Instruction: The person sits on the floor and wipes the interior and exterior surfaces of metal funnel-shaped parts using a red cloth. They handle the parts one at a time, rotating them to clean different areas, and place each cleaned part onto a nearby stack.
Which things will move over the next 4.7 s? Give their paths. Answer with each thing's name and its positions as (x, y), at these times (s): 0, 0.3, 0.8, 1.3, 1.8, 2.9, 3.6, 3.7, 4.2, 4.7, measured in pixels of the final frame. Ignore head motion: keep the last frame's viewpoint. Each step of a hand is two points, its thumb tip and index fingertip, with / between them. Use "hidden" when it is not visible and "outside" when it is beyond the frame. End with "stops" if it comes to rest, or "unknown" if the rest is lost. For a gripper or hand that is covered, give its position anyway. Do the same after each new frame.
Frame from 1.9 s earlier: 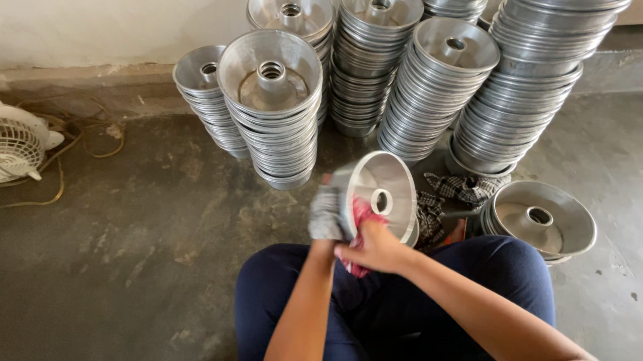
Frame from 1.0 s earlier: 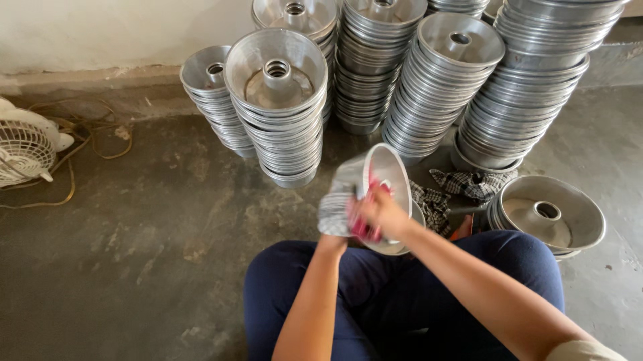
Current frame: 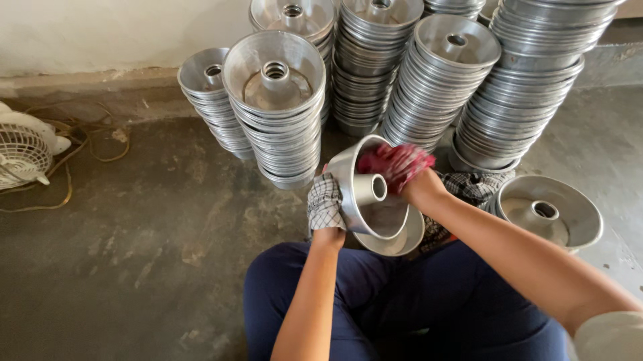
aluminum tube cake pan: (370, 188) (357, 174) (406, 168) (592, 192) (552, 214) stops
aluminum tube cake pan: (274, 73) (274, 73) (274, 73) (274, 73) (274, 73) (272, 76) (291, 45) (304, 29) (379, 101) (365, 140)
short stack of aluminum tube pans: (276, 100) (276, 100) (276, 100) (276, 100) (276, 100) (270, 99) (274, 73) (283, 64) (364, 118) (355, 151)
red cloth: (397, 164) (426, 164) (451, 209) (613, 260) (603, 257) (329, 123) (334, 109) (348, 97) (415, 151) (395, 178)
black and white checkered cloth: (325, 204) (308, 206) (333, 198) (340, 203) (340, 204) (288, 203) (293, 202) stops
left hand: (327, 178)/(327, 165) (300, 181)/(321, 168) (320, 189)/(331, 177) (342, 212)/(342, 200) (333, 204)/(338, 192) (306, 217)/(300, 211) stops
right hand: (394, 187)/(390, 175) (418, 160)/(415, 160) (440, 190)/(438, 195) (632, 227)/(621, 226) (597, 232)/(605, 241) (306, 89)/(317, 106) (330, 68)/(316, 76) (346, 52)/(330, 63) (413, 121)/(403, 124) (392, 157)/(392, 159)

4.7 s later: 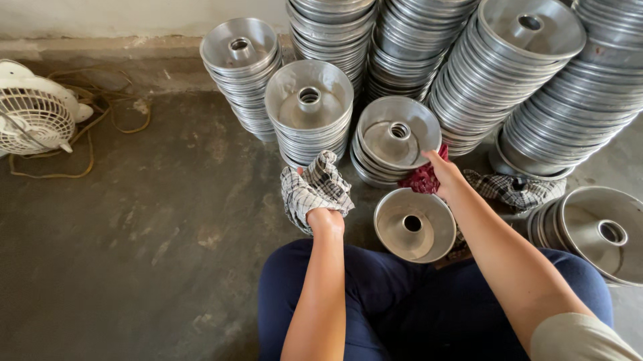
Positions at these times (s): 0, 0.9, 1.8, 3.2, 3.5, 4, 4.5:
aluminum tube cake pan: (399, 132) (396, 134) (416, 133) (414, 199) (400, 208) (412, 195) (421, 196)
short stack of aluminum tube pans: (393, 147) (394, 175) stops
red cloth: (426, 175) (441, 154) (461, 179) (397, 198) (446, 174) (407, 216) (394, 213)
black and white checkered cloth: (315, 190) (323, 189) (326, 188) (354, 210) (363, 217) (358, 215) (357, 215)
left hand: (327, 202)/(319, 196) (328, 201)/(321, 194) (329, 200)/(323, 192) (374, 190)/(384, 186) (377, 198)/(384, 192) stops
right hand: (425, 153)/(424, 153) (430, 143)/(449, 139) (454, 154)/(460, 136) (406, 229)/(402, 218) (410, 193)/(401, 182) (408, 186)/(392, 190) (374, 212)/(379, 186)

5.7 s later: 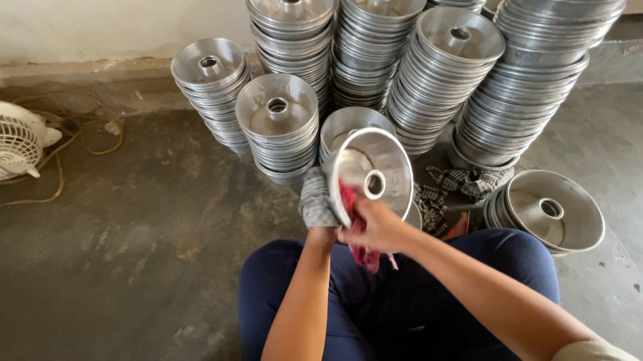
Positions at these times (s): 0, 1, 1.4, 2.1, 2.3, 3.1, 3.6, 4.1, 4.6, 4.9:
aluminum tube cake pan: (371, 183) (373, 177) (362, 186) (361, 190) (360, 180) (366, 197) (364, 188) (365, 186) (355, 186) (349, 181)
red cloth: (359, 231) (348, 218) (340, 217) (337, 222) (345, 221) (346, 224) (350, 227) (356, 218) (370, 220) (401, 159)
black and white checkered cloth: (316, 200) (314, 200) (301, 198) (304, 203) (303, 199) (310, 201) (309, 201) (320, 202) (309, 202) (300, 199)
left hand: (325, 182)/(340, 181) (332, 190)/(341, 180) (314, 187)/(328, 187) (320, 193)/(329, 186) (314, 190)/(330, 188) (306, 173)/(336, 181) (316, 183)/(339, 185) (331, 186)/(347, 183) (320, 187)/(320, 169) (319, 185)/(312, 168)
right hand: (343, 235)/(344, 214) (335, 229)/(342, 212) (339, 248)/(350, 229) (331, 247)/(334, 222) (333, 243)/(345, 226) (337, 254)/(342, 231) (336, 245)/(340, 221) (346, 212)/(350, 195) (368, 248)/(376, 224) (406, 165)/(404, 162)

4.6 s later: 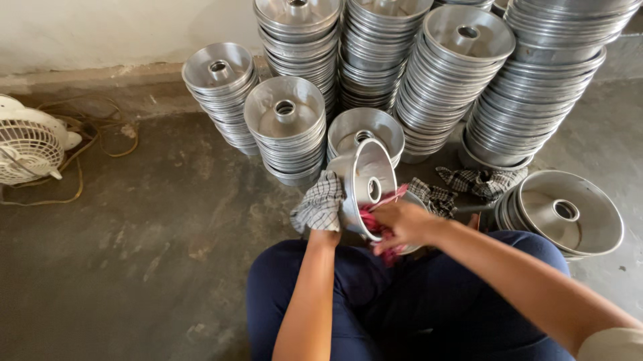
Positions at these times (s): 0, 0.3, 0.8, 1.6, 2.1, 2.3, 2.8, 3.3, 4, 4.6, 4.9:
aluminum tube cake pan: (365, 189) (359, 183) (389, 202) (367, 186) (383, 181) (378, 184) (362, 173) (376, 184) (398, 170) (582, 203) (568, 205)
red cloth: (380, 223) (412, 161) (394, 184) (362, 226) (437, 182) (435, 186) (377, 200) (413, 181) (456, 207) (597, 230) (557, 213)
black and white checkered cloth: (318, 204) (310, 201) (353, 221) (319, 205) (330, 204) (325, 204) (325, 203) (345, 213) (340, 207) (329, 209) (328, 209)
left hand: (330, 189)/(330, 171) (329, 187)/(322, 170) (380, 212)/(365, 176) (333, 187)/(338, 174) (324, 191)/(340, 188) (324, 186)/(341, 178) (332, 195)/(339, 184) (365, 210)/(354, 185) (329, 178)/(348, 174) (303, 179)/(330, 180) (304, 178)/(331, 177)
right hand: (378, 250)/(386, 227) (417, 168)/(414, 164) (386, 181)/(379, 182) (354, 244)/(354, 222) (429, 145)/(419, 157) (432, 151)/(425, 158) (368, 206)/(365, 180) (408, 162)/(410, 154) (468, 172)/(456, 170) (556, 224)/(569, 212) (545, 210)/(558, 203)

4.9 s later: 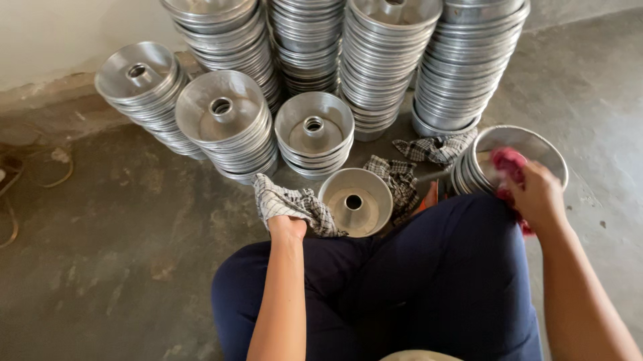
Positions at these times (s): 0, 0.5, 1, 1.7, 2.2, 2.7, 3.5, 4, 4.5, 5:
aluminum tube cake pan: (313, 125) (313, 125) (319, 130) (326, 131) (348, 160) (354, 146) (334, 165) (344, 192) (350, 200) (324, 168)
red cloth: (510, 175) (371, 159) (372, 163) (374, 168) (382, 190) (385, 184) (394, 212) (373, 197) (372, 157) (352, 196)
black and white checkered cloth: (291, 207) (293, 206) (295, 206) (284, 193) (259, 190) (222, 196) (287, 188) (315, 200) (323, 212) (294, 192)
left hand: (260, 179)/(289, 173) (270, 191)/(283, 190) (277, 194)/(287, 189) (271, 195)/(280, 188) (253, 198)/(262, 187) (221, 201)/(221, 185) (305, 171)/(291, 151) (333, 199)/(321, 159) (343, 204)/(324, 166) (306, 180)/(302, 166)
right hand: (499, 174)/(511, 165) (350, 126)/(374, 111) (356, 137)/(371, 138) (371, 138)/(379, 118) (385, 159)/(391, 148) (388, 153)/(398, 147) (371, 184)/(376, 170) (339, 185)/(333, 179) (351, 173)/(339, 176) (358, 171)/(342, 181)

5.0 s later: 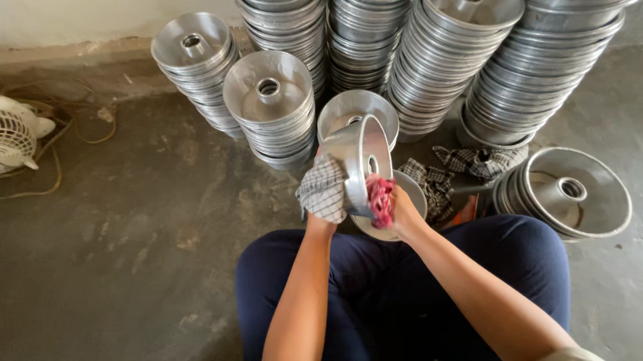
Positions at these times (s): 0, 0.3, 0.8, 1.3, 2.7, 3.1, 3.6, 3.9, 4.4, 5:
aluminum tube cake pan: (359, 167) (389, 172) (367, 175) (355, 167) (357, 178) (368, 173) (364, 168) (356, 176) (362, 179) (348, 169)
red cloth: (380, 200) (383, 146) (373, 167) (362, 215) (342, 223) (369, 164) (378, 162) (362, 222) (359, 230) (377, 179)
black and white checkered cloth: (323, 189) (342, 196) (331, 198) (317, 190) (310, 195) (338, 203) (340, 196) (314, 191) (316, 190) (302, 189)
left hand: (336, 178)/(334, 163) (355, 190)/(353, 171) (345, 183)/(336, 163) (324, 173)/(327, 160) (326, 171)/(324, 159) (346, 184)/(346, 167) (346, 180)/(347, 160) (321, 166)/(323, 156) (327, 170)/(322, 153) (298, 166)/(297, 153)
right hand: (390, 175)/(371, 183) (391, 146)/(373, 149) (359, 177)/(356, 173) (361, 209)/(358, 205) (341, 227)/(337, 212) (358, 179)/(352, 164) (361, 174)/(358, 170) (354, 239)/(353, 222) (360, 240)/(350, 214) (370, 215)/(353, 199)

